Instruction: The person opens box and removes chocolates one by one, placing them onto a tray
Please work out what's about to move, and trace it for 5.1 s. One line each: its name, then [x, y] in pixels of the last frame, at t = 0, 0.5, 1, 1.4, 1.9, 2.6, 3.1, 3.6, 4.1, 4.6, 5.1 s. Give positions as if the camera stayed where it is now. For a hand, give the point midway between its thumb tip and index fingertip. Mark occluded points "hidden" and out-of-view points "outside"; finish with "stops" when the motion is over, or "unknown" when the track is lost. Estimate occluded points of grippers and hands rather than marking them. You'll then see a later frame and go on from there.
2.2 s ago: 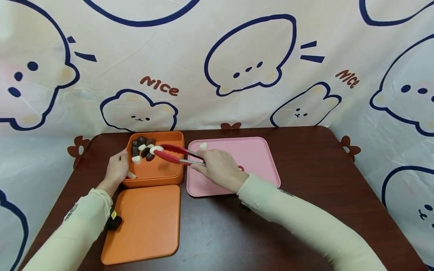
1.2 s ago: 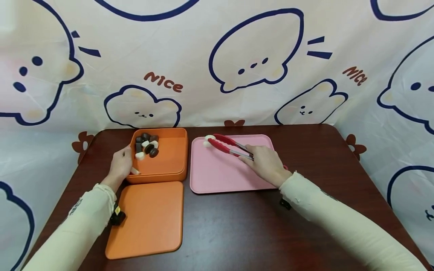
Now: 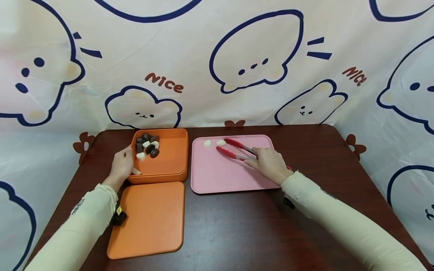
red kitchen tongs: [248, 154] [246, 151] [233, 150] [214, 152] [199, 157] [180, 160] [169, 163] [164, 163] [165, 165] [167, 165] [181, 161]
white oval chocolate: hidden hidden hidden hidden hidden hidden hidden hidden [138, 168] [140, 164] [150, 155]
right hand: [244, 160] [243, 157] [230, 155] [213, 157] [200, 166] [181, 168] [169, 169] [162, 169] [164, 169] [167, 170] [182, 167]

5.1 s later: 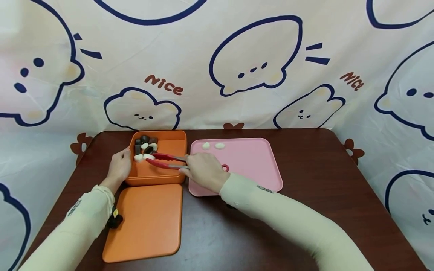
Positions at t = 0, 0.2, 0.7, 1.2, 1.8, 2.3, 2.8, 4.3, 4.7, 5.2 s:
red kitchen tongs: [179, 163] [185, 163] [212, 162] [242, 156] [255, 157] [254, 157] [255, 155] [245, 152] [229, 152] [214, 152]
white oval chocolate: [149, 157] [154, 154] [179, 149] [214, 141] [230, 143] [229, 143] [229, 144] hidden [233, 144] [233, 144]
right hand: [180, 169] [187, 168] [214, 170] [240, 162] [253, 165] [251, 162] [253, 162] [242, 158] [226, 159] [212, 158]

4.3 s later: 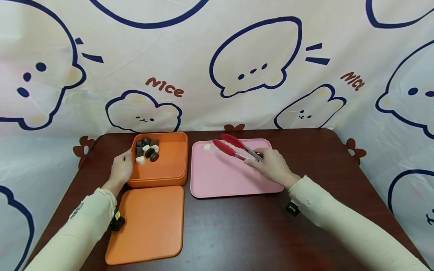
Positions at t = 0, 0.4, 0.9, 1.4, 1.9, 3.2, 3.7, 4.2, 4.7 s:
red kitchen tongs: [245, 153] [230, 153] [215, 154] [203, 156] [194, 157] [181, 154] [177, 153] [177, 155] [183, 153]
right hand: [243, 159] [227, 161] [213, 159] [202, 164] [194, 166] [178, 159] [175, 159] [174, 159] [181, 160]

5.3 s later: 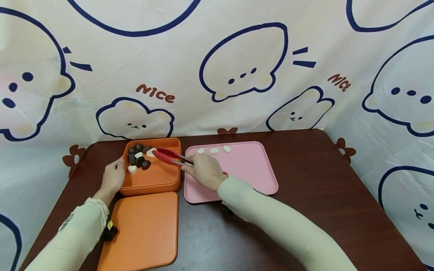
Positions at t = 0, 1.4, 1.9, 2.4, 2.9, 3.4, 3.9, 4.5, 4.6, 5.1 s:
red kitchen tongs: [182, 160] [210, 170] [224, 169] [241, 169] [262, 163] [266, 158] [264, 158] [266, 162] [264, 162] [247, 162]
white chocolate piece: [151, 152] [176, 158] [189, 158] [208, 155] [231, 148] [237, 143] [236, 145] [236, 149] stops
right hand: [180, 169] [208, 175] [221, 174] [238, 175] [260, 166] [265, 163] [264, 164] [265, 170] [264, 170] [246, 168]

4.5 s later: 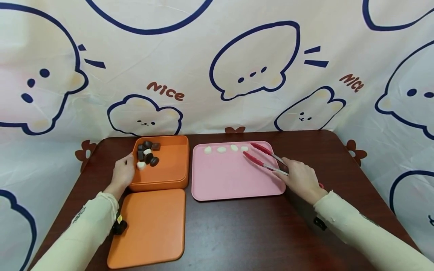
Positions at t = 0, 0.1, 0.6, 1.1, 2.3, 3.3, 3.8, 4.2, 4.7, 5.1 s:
red kitchen tongs: [274, 162] [272, 162] [254, 162] [235, 162] [192, 167] [171, 170] [168, 169] [165, 169] [168, 169] [176, 166]
right hand: [273, 170] [272, 170] [253, 167] [233, 169] [193, 176] [169, 176] [167, 175] [163, 176] [166, 175] [175, 174]

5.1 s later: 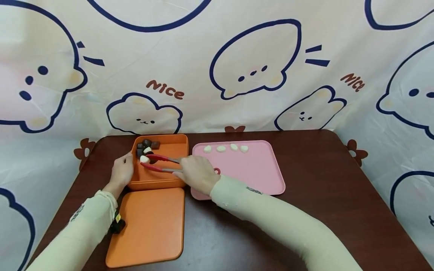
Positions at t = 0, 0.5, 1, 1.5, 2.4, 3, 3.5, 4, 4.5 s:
red kitchen tongs: [175, 166] [192, 164] [226, 162] [247, 165] [266, 165] [279, 159] [280, 161] [278, 156] [268, 156]
white rounded chocolate: [144, 159] [158, 152] [191, 147] [214, 149] [235, 149] [251, 144] [254, 147] hidden hidden
right hand: [174, 173] [192, 170] [222, 165] [243, 170] [263, 170] [276, 165] [277, 168] [277, 164] [266, 160]

